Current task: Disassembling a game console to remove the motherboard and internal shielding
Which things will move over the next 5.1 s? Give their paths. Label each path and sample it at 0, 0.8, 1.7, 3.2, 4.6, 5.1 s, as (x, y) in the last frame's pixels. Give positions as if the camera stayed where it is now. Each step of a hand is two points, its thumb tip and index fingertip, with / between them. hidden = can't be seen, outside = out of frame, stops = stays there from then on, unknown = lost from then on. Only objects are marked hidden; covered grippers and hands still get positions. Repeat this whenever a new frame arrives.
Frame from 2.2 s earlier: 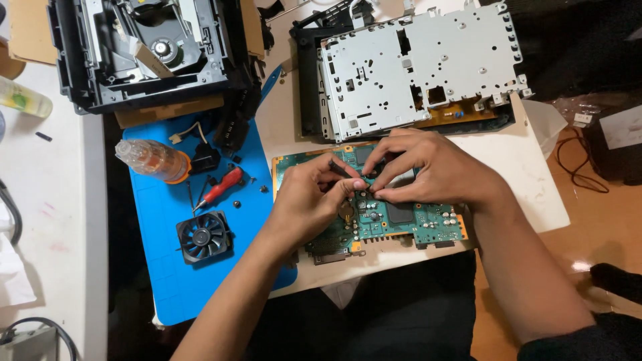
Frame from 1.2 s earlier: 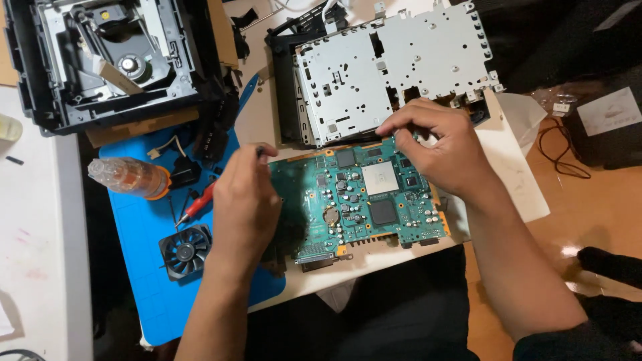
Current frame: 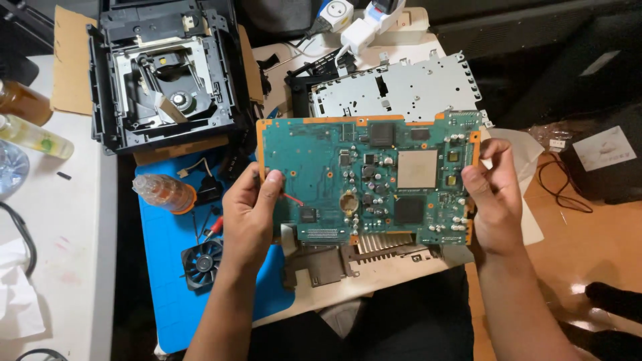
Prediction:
green motherboard: (366, 180) (366, 176) (353, 197) stops
left hand: (275, 174)/(285, 184) (283, 182)/(292, 183) (266, 168)/(277, 186) (266, 178)/(261, 154) (269, 175)/(254, 149) (269, 176)/(260, 155)
right hand: (470, 169)/(486, 160) (433, 183)/(454, 140) (411, 187)/(418, 167) (415, 195)/(401, 154) (440, 206)/(407, 167) (426, 272)/(419, 173)

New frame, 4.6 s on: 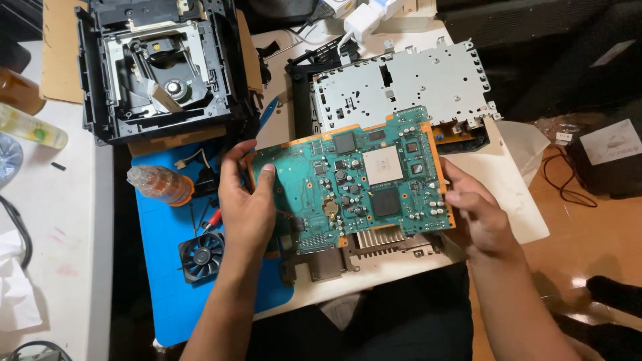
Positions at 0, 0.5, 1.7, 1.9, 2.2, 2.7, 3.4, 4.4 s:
green motherboard: (348, 187) (350, 189) (355, 191) (360, 194) (358, 197) (358, 198) (357, 194) (353, 182)
thin black precision screwdriver: hidden hidden hidden hidden hidden hidden (275, 161) (260, 143)
left hand: (268, 167)/(253, 140) (268, 168)/(259, 147) (282, 174)/(274, 153) (289, 175)/(284, 160) (292, 177)/(284, 162) (293, 178)/(279, 157) (283, 167)/(284, 144) (271, 142)/(266, 139)
right hand: (446, 201)/(411, 160) (430, 268)/(423, 166) (420, 231)/(428, 162) (419, 227)/(429, 159) (426, 209)/(436, 149) (424, 197)/(439, 142) (357, 163)/(342, 132) (355, 137)/(352, 130)

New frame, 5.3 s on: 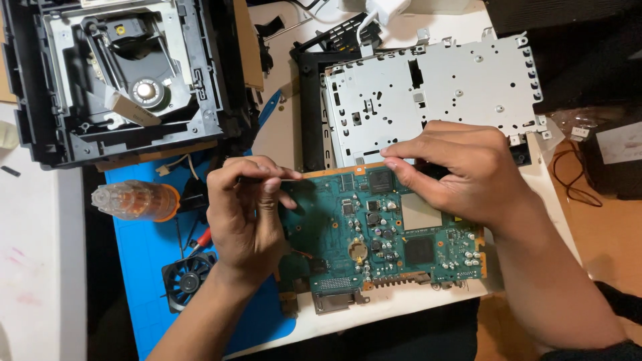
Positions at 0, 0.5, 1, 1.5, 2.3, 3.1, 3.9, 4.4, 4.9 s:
thin black precision screwdriver: (256, 180) (269, 177) (329, 218) (340, 227) (346, 229) (348, 234) (322, 204) (308, 187) (316, 194)
left hand: (271, 179)/(263, 174) (286, 176)/(279, 169) (344, 223)/(341, 221) (354, 237)/(351, 228) (358, 237)/(359, 229) (366, 238)/(367, 238) (368, 261)/(378, 274) (315, 185)/(312, 174) (326, 198)/(327, 184)
right hand: (389, 163)/(388, 155) (388, 153)/(384, 149) (384, 151)/(380, 146) (381, 153)/(375, 144) (386, 144)/(380, 146) (384, 147)/(377, 149) stops

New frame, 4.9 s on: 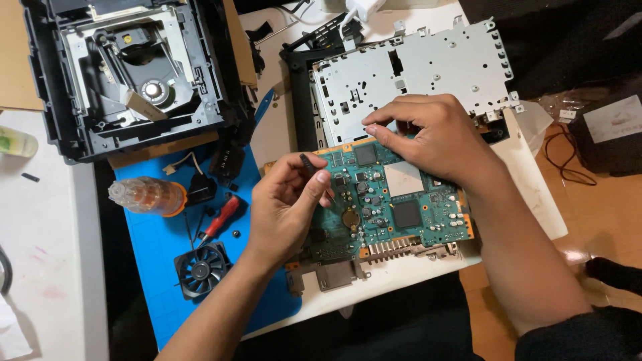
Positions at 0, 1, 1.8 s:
thin black precision screwdriver: (315, 172) (300, 165) (316, 176)
left hand: (324, 175)/(324, 163) (314, 173)/(312, 167) (323, 182)/(328, 172)
right hand: (373, 127)/(366, 125) (361, 236)/(371, 230) (403, 194)/(402, 193)

